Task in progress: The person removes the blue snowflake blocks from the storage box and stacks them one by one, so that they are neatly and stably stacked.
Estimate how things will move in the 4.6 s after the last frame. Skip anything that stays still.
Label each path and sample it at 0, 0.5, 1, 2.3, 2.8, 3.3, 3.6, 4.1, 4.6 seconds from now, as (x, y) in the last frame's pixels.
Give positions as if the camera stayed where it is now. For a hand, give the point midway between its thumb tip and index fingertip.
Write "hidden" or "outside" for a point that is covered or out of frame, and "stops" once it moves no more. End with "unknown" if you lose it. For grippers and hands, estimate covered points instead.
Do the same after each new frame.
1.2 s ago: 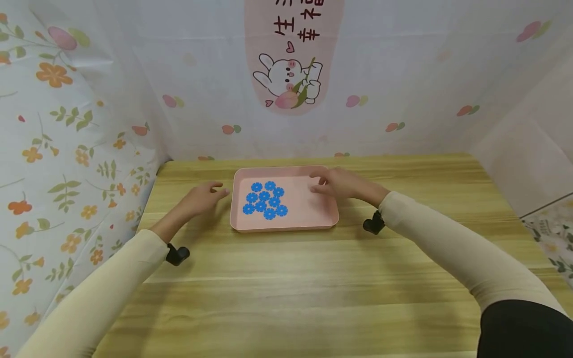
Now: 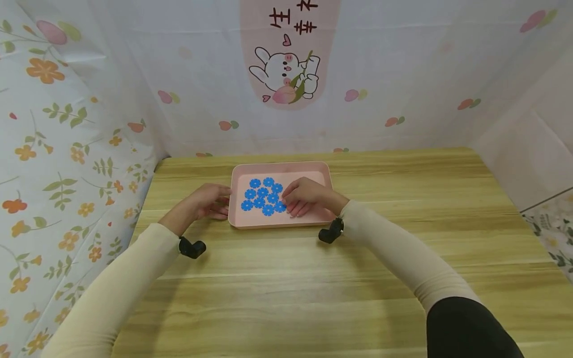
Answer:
blue snowflake block: (280, 207) (280, 207) (281, 207) (321, 163) (348, 163) (354, 175) (353, 178) stops
right hand: (285, 200) (282, 206) (284, 208) (323, 161) (351, 160) (357, 172) stops

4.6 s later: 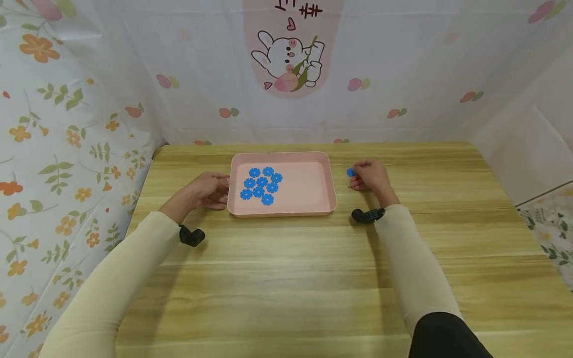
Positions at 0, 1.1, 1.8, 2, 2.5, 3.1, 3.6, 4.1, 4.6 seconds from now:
blue snowflake block: (277, 178) (277, 178) (277, 178) (277, 178) (277, 178) (279, 179) (280, 179) (285, 179) (306, 166)
right hand: (357, 166) (309, 153) (287, 172) (283, 172) (279, 174) (281, 179) (282, 180) (288, 183) (308, 166)

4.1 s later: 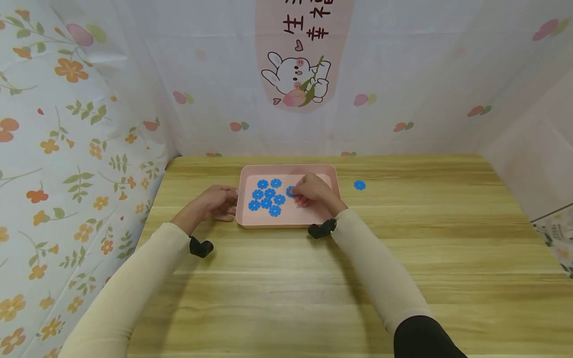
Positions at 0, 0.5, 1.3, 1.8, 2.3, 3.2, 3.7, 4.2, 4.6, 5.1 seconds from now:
blue snowflake block: (292, 191) (313, 179) (353, 176) (359, 183) (359, 184) hidden hidden (359, 184) stops
right hand: (295, 195) (315, 178) (358, 173) (365, 179) (365, 181) (361, 168) (332, 166) (310, 175) (293, 185) (282, 196)

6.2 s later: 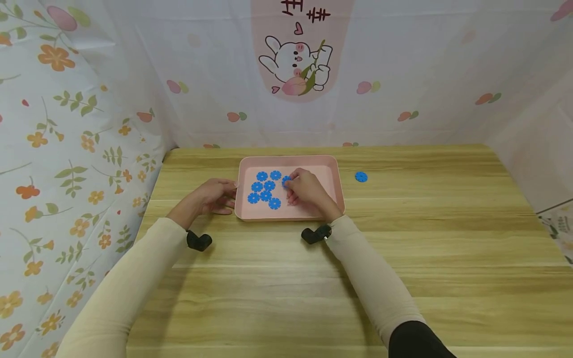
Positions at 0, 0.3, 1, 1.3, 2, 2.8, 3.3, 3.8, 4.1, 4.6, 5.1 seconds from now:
blue snowflake block: (287, 182) (300, 175) (341, 164) (359, 163) (362, 173) stops
right hand: (288, 183) (301, 174) (343, 160) (362, 159) (367, 170) (367, 172) (368, 170) (361, 160) (348, 156) (322, 162) (301, 175)

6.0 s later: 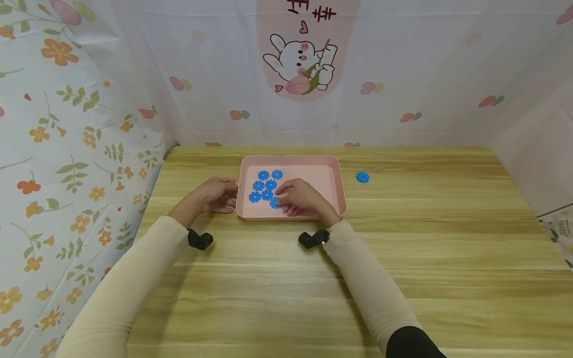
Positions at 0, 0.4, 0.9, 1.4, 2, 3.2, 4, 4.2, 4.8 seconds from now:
blue snowflake block: (276, 202) (277, 202) (283, 199) (290, 190) (312, 176) (364, 170) (363, 175) stops
right hand: (279, 199) (277, 203) (284, 202) (291, 193) (311, 175) (367, 167) (368, 172) stops

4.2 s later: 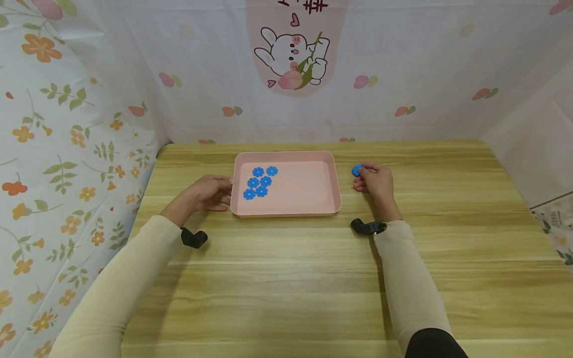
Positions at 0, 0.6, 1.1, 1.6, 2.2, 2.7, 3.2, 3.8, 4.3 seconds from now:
right hand: (364, 167) (364, 167) (356, 158) (330, 156) (301, 169) (284, 176) (271, 185) (265, 190) (268, 194)

